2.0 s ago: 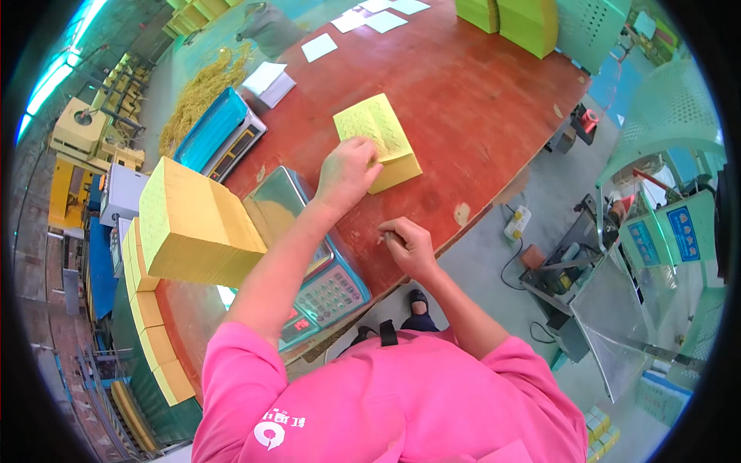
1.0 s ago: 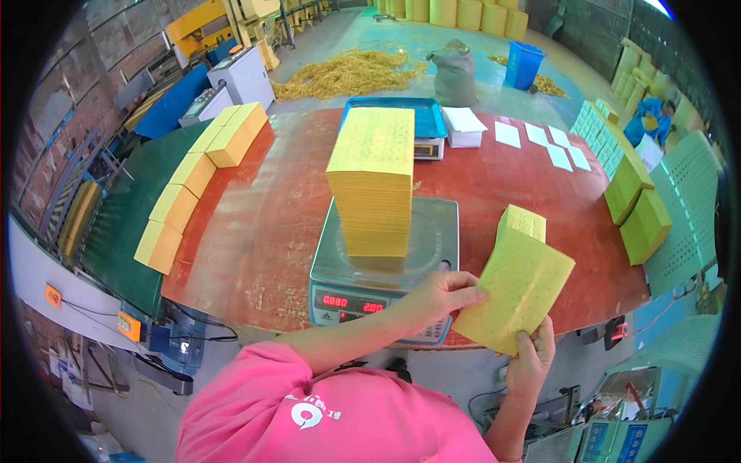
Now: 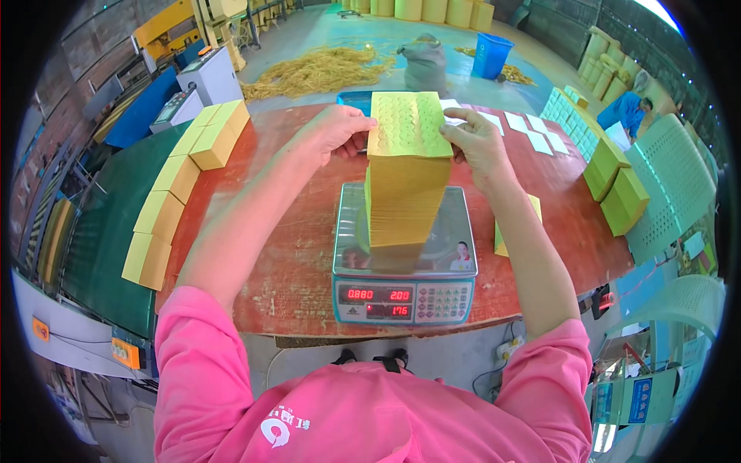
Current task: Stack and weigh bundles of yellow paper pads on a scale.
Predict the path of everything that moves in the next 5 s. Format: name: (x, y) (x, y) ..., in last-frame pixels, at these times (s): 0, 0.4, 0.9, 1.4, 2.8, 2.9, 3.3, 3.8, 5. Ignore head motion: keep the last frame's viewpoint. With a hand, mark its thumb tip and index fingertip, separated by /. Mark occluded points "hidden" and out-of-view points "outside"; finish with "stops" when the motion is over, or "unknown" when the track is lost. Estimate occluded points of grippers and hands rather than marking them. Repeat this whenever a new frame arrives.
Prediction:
tall stack of yellow paper: (406, 185) (406, 185) (406, 185) (406, 185) (381, 176) (385, 195) (457, 221) (525, 259) (579, 168)
left hand: (377, 121)/(368, 135) (381, 122)/(368, 135) (327, 154)/(325, 166) (266, 300)/(254, 286) (372, 129)/(376, 140) (371, 148)/(376, 161) (456, 175)/(455, 192) (567, 230)/(556, 245) (598, 152)/(589, 163)
right hand: (442, 129)/(444, 116) (444, 133)/(446, 120) (469, 147)/(464, 141) (507, 221)/(499, 216) (417, 158)/(402, 162) (425, 174)/(405, 184) (492, 271)/(491, 262) (550, 293)/(537, 287) (583, 215)/(583, 211)

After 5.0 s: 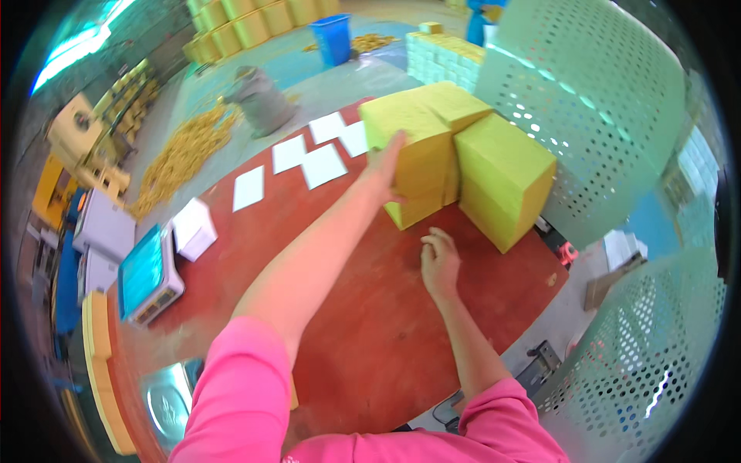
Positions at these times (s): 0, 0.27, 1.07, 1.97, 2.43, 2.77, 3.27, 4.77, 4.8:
tall stack of yellow paper: (410, 156) (429, 146) (409, 155) stops
yellow paper bundle: (100, 338) (100, 338) (100, 338) (100, 338) (100, 338) (114, 344) (140, 412) outside (182, 462)
yellow paper bundle: (97, 306) (97, 306) (97, 306) (97, 306) (106, 290) (112, 304) (132, 366) (136, 412) (136, 412)
left hand: (402, 132)/(408, 150) (409, 226)/(399, 186) (129, 435)/(137, 429) (93, 337)/(88, 329) (98, 285)/(95, 277) (105, 298)/(104, 294) (124, 359)/(118, 350) outside/(157, 459) outside/(157, 459)
right hand: (429, 245)/(428, 239) (451, 229)/(449, 223) outside/(180, 462) (171, 442)/(162, 432) (178, 448)/(171, 439) (172, 445)/(166, 436) (173, 445)/(161, 436) outside outside

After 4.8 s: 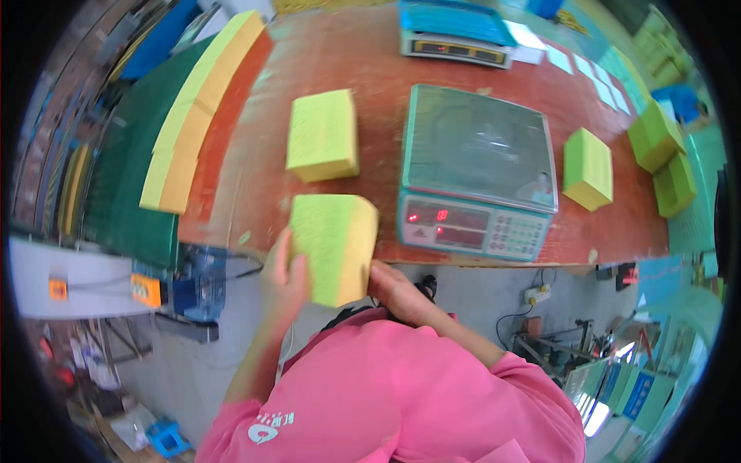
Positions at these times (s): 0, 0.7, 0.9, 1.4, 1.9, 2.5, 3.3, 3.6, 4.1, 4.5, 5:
yellow paper bundle: (333, 248) (533, 109) (516, 110) (500, 128) (509, 174) (509, 174) (509, 174) (509, 174) (509, 174) (509, 174) (497, 161)
yellow paper bundle: (323, 134) (323, 134) (323, 134) (323, 134) (316, 184) (293, 235) (525, 68) (519, 73) (515, 78) (500, 77) (493, 76)
left hand: (301, 259)/(286, 230) (516, 152)/(511, 139) (498, 138)/(508, 139) (351, 127)/(309, 94) (287, 208)/(324, 187) (263, 260)/(288, 245) (485, 51)/(477, 42) (521, 41)/(499, 57) (524, 48)/(496, 63) (449, 65)/(441, 65) (454, 88)/(459, 90)
right hand: (372, 264)/(352, 264) (582, 108)/(570, 92) (545, 91)/(534, 81) (502, 141)/(503, 109) (342, 169)/(338, 135) (312, 250)/(326, 221) (571, 88)/(544, 83) (556, 91)/(535, 93) (550, 96)/(532, 101) (563, 105)/(540, 94) (547, 109)/(526, 97)

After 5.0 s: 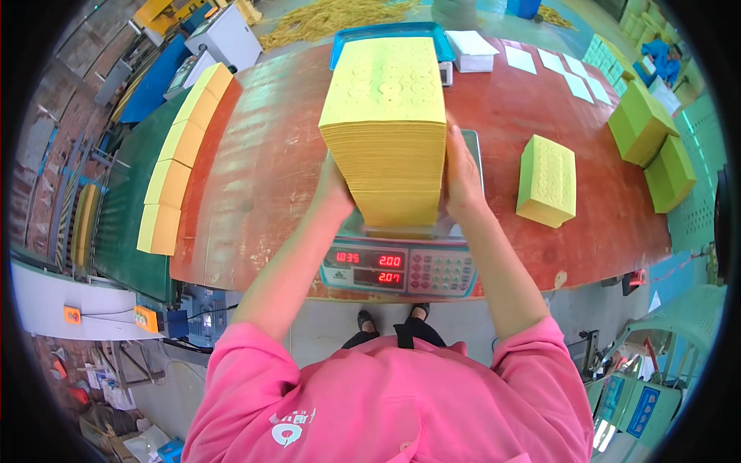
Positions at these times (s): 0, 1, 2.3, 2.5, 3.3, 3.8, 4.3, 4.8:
yellow paper bundle: (386, 110) (389, 130) stops
thin sheaf of yellow paper: hidden hidden (552, 170) (554, 166) (552, 250) (405, 36) (391, 68) (387, 78)
left hand: (353, 132)/(369, 129) (256, 251)/(241, 238) (539, 201)/(543, 190) (540, 197)/(543, 191) (526, 256)/(522, 254) (360, 24)/(347, 53) (353, 66)/(335, 85) (346, 71)/(339, 94)
right hand: (455, 129)/(440, 118) (535, 245)/(538, 232) (517, 268)/(521, 260) (516, 269)/(519, 260) (556, 294)/(558, 264) (470, 48)/(464, 33) (439, 72)/(440, 64) (433, 80)/(442, 61)

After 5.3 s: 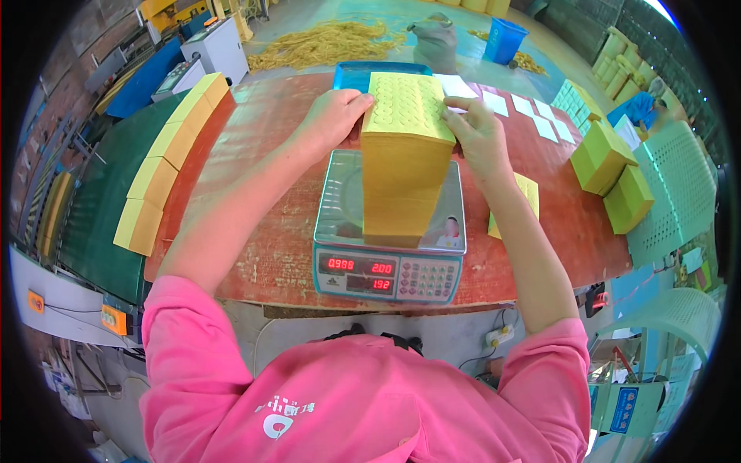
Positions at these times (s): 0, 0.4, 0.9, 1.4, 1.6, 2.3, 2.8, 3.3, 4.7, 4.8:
yellow paper bundle: (398, 213) (398, 213) (398, 213) (398, 213) (398, 213) (410, 233) (469, 265) (580, 253) (610, 216) (610, 216)
yellow paper bundle: (406, 156) (406, 156) (406, 156) (406, 156) (406, 156) (405, 172) (471, 211) (585, 211) (629, 196) (629, 196)
thin sheaf of yellow paper: (408, 106) (390, 105) (390, 105) (390, 105) (390, 105) hidden hidden hidden hidden hidden
left hand: (371, 97)/(366, 121) (244, 215)/(249, 222) (273, 286)/(258, 271) (269, 268)/(255, 258) (247, 168)/(258, 174) (385, 140)/(385, 159) (475, 180)/(462, 197) (590, 204)/(580, 209) (616, 208)/(605, 210) (581, 204)/(572, 211)
right hand: (444, 114)/(445, 103) (487, 214)/(479, 206) (478, 275)/(472, 271) (479, 274)/(473, 270) (480, 239)/(475, 233) (462, 222)/(457, 211) (471, 280)/(452, 266) (588, 248)/(575, 245) (601, 253)/(601, 249) (595, 250)/(595, 244)

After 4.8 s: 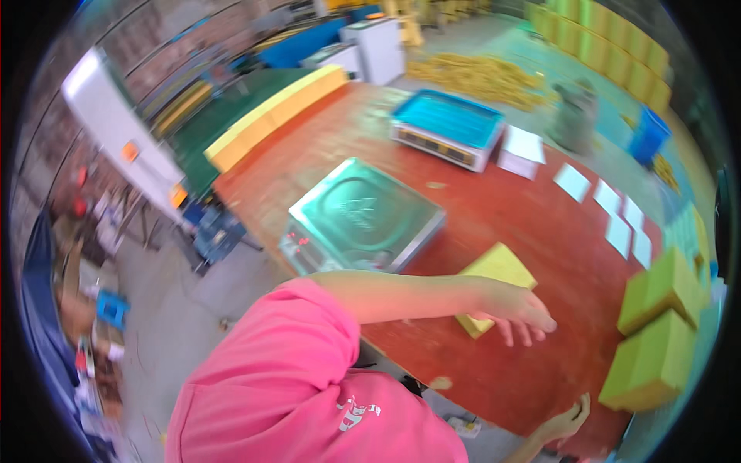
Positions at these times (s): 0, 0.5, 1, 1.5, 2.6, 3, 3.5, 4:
yellow paper bundle: (227, 149) (227, 149) (224, 156) (232, 168) (254, 211) (351, 188) (350, 203) (349, 202)
left hand: (550, 327)/(547, 332) (221, 204)/(233, 211) (199, 160)/(201, 164) (221, 152)/(224, 161) (245, 205)/(259, 197) (335, 179)/(362, 185) (276, 185)/(290, 196) (242, 131)/(246, 136)
right hand: (579, 403)/(584, 396) (290, 262)/(279, 257) (250, 234)/(246, 231) (249, 233)/(246, 228) (227, 237)/(241, 225) (304, 191)/(322, 170) (331, 218)/(340, 193) (255, 202)/(258, 192)

